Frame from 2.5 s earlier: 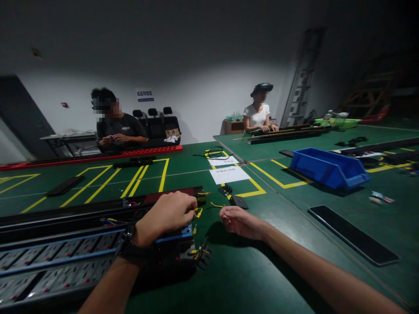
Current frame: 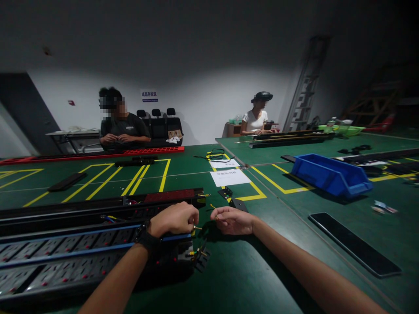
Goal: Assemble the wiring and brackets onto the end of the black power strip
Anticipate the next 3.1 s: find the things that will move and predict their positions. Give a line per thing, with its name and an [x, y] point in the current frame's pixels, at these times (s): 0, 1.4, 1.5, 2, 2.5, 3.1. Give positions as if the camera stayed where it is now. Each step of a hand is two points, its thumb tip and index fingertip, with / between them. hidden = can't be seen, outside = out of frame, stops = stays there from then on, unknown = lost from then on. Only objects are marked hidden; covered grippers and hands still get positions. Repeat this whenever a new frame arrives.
black metal end bracket: [238, 205] [233, 210] [233, 210] [233, 221] [211, 235] [199, 236]
right hand: [218, 219]/[212, 219] [234, 203]/[235, 202] [234, 205]/[234, 205] [229, 212]/[234, 213] [209, 220]/[211, 220] [204, 231]/[202, 225]

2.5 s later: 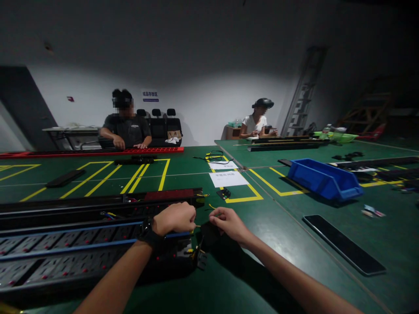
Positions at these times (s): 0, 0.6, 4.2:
black metal end bracket: [209, 233] [199, 233] [195, 226]
left hand: [190, 226]/[188, 230] [190, 226]/[188, 230] [183, 193]/[188, 180]
right hand: [208, 219]/[210, 219] [203, 229]/[201, 224] [226, 211]/[217, 205]

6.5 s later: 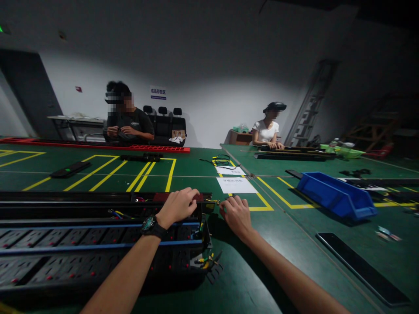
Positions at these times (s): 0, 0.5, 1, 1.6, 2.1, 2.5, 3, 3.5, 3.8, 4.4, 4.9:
short yellow-green wire: [215, 202] [215, 201] [215, 201] [222, 200] [235, 204] stops
black metal end bracket: hidden hidden hidden hidden [234, 198] [234, 196] [223, 200] [220, 202] stops
right hand: [222, 204]/[222, 208] [223, 203]/[222, 206] [221, 204]/[218, 201] [220, 200]/[217, 201] [233, 198]/[234, 198] [233, 200]/[233, 201] [224, 203]/[225, 206] [218, 205]/[217, 200] [218, 206]/[217, 204] [234, 207]/[232, 202] [239, 215]/[237, 208]

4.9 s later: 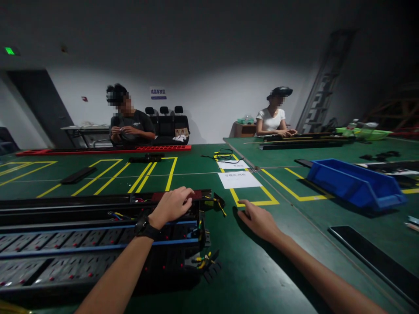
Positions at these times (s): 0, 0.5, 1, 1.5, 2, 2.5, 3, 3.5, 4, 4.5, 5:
black metal end bracket with screws: [211, 269] [211, 269] [211, 269] [211, 269] [211, 269] [211, 269] [211, 269] [211, 269] [211, 269] [224, 252] [241, 234]
right hand: [240, 211]/[238, 204] [240, 213]/[238, 211] [240, 212]/[237, 210] [240, 213]/[237, 210] [240, 212]/[237, 210] [240, 212]/[238, 211] [240, 212]/[238, 210] [240, 213]/[238, 211] [220, 240]/[215, 232] [230, 245]/[231, 245] [246, 215]/[252, 222]

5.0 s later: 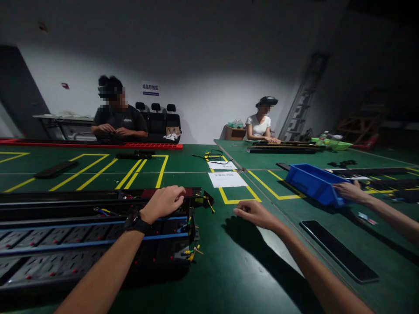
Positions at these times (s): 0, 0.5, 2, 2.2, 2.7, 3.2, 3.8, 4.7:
short yellow-green wire: [209, 203] [209, 203] [209, 203] [209, 203] [209, 203] [210, 209] [213, 226] [213, 226]
black metal end bracket: [194, 232] [192, 231] [228, 217] hidden hidden hidden [228, 222] [228, 222]
black metal end bracket: [208, 199] [208, 199] [208, 199] [208, 199] [208, 199] [208, 199] [211, 193] [192, 200]
black metal end bracket with screws: [230, 224] [244, 209] stops
right hand: [232, 211]/[237, 218] [190, 248]/[196, 252] [223, 218]/[221, 217] [215, 224]/[211, 215] [194, 227]/[193, 223] [211, 217]/[210, 220] [216, 195]/[214, 197] [199, 204]/[198, 206]

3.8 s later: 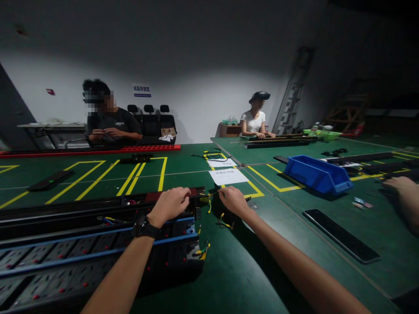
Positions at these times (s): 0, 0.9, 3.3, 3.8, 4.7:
black metal end bracket: [215, 191] [199, 200] [234, 207] stops
left hand: [187, 197]/[189, 198] [187, 198]/[189, 200] [196, 198]/[192, 203] [189, 204]/[187, 211] [189, 204]/[186, 211]
right hand: [221, 193]/[219, 195] [205, 203]/[204, 205] [230, 217]/[223, 217] [221, 244]/[220, 244] [221, 245]/[222, 245]

